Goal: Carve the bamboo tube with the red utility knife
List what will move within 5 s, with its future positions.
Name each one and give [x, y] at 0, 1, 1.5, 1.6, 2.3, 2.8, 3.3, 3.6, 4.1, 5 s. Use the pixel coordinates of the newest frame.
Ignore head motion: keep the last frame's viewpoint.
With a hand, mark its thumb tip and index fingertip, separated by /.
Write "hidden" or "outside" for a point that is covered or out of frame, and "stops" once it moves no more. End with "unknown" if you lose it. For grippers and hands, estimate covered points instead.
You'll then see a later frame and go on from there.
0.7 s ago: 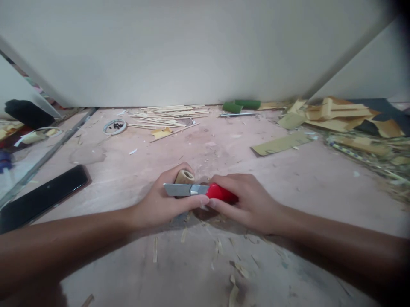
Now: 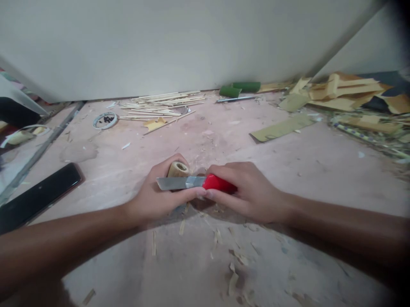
red utility knife: [200, 182] [200, 180] [200, 182] [201, 182] [208, 167] [203, 178] [203, 177] [210, 162] [202, 180] [201, 176]
short brown bamboo tube: [176, 174] [176, 174] [174, 170] [174, 171] [176, 166] [176, 167] [176, 169] [174, 167] [177, 168] [173, 168]
left hand: [209, 189]/[185, 181] [208, 198]/[189, 166] [204, 193]/[184, 170] [206, 193]/[183, 175] [189, 164]/[188, 163] [204, 183]/[191, 157] [206, 179]/[186, 177] [199, 168]/[184, 173] [206, 186]/[190, 162] [207, 182]/[182, 175]
right hand: [203, 191]/[216, 191] [201, 190]/[216, 192] [201, 191]/[212, 194] [201, 191]/[212, 193] [206, 174]/[217, 185] [204, 185]/[207, 183] [203, 183]/[218, 189] [209, 170]/[218, 181] [204, 188]/[209, 188] [203, 184]/[215, 188]

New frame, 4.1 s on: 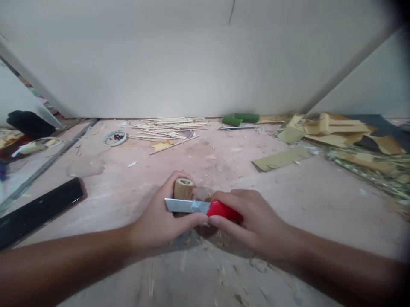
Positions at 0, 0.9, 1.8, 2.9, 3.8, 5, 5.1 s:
red utility knife: [206, 207] [206, 203] [213, 192] [203, 204] stops
left hand: [211, 215]/[196, 188] [211, 211]/[187, 201] [200, 195]/[189, 198] [204, 210]/[195, 191] [208, 215]/[197, 200] [212, 213]/[185, 206] [212, 212]/[185, 205]
right hand: [208, 217]/[213, 216] [207, 213]/[219, 218] [213, 199]/[224, 207] [208, 215]/[219, 216] [209, 219]/[219, 217] [209, 214]/[214, 210] [209, 214]/[214, 210]

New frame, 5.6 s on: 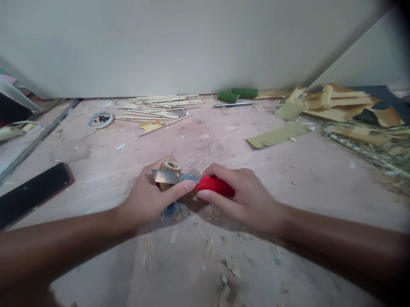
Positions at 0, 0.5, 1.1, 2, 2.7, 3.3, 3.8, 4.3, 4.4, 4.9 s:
red utility knife: [195, 182] [196, 183] [195, 184] [195, 185] [195, 185] [195, 185] [195, 186] [195, 187] [196, 193] [195, 189]
short brown bamboo tube: [168, 173] [171, 175] [171, 175] [172, 175] [172, 175] [171, 175] [172, 175] [172, 176] [177, 185] [173, 187]
left hand: [194, 181]/[178, 183] [194, 183]/[179, 185] [194, 185]/[179, 186] [194, 185]/[179, 187] [195, 184]/[181, 186] [194, 185]/[179, 187] [195, 185]/[179, 187] [194, 187]/[180, 188] [199, 199]/[185, 196] [197, 195]/[183, 199]
right hand: [198, 191]/[205, 188] [198, 194]/[209, 193] [198, 196]/[207, 194] [198, 196]/[207, 194] [198, 196]/[207, 193] [198, 196]/[207, 194] [198, 197]/[209, 194] [199, 199]/[206, 194] stops

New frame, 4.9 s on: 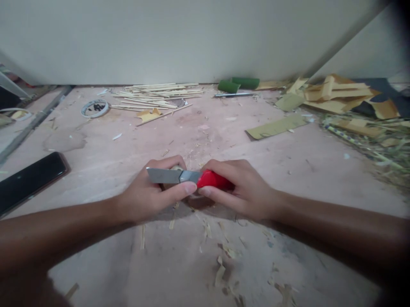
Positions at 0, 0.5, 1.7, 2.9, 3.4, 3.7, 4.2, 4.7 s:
left hand: [196, 183]/[182, 186] [196, 181]/[181, 180] [200, 180]/[175, 179] [198, 182]/[179, 182] stops

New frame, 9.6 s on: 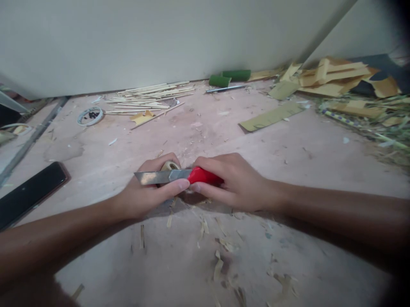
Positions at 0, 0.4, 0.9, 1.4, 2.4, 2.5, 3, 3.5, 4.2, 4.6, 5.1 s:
red utility knife: [183, 175] [183, 175] [182, 175] [182, 175] [184, 168] [187, 166] [187, 176] [197, 152] [189, 175] stops
short brown bamboo tube: [168, 171] [168, 170] [168, 170] [168, 171] [158, 175] [157, 174] [162, 166] [157, 165] [162, 163] stops
left hand: [191, 180]/[176, 183] [191, 180]/[176, 183] [190, 179]/[177, 183] [192, 180]/[176, 182] [187, 173]/[168, 180] [185, 175]/[170, 177] [194, 182]/[171, 172] [184, 165]/[168, 171] [190, 183]/[175, 155] stops
right hand: [191, 185]/[202, 183] [191, 186]/[202, 184] [191, 185]/[202, 183] [191, 185]/[203, 183] [190, 179]/[201, 178] [190, 176]/[204, 177] [190, 183]/[202, 183] [194, 160]/[207, 171] [190, 183]/[199, 186] stops

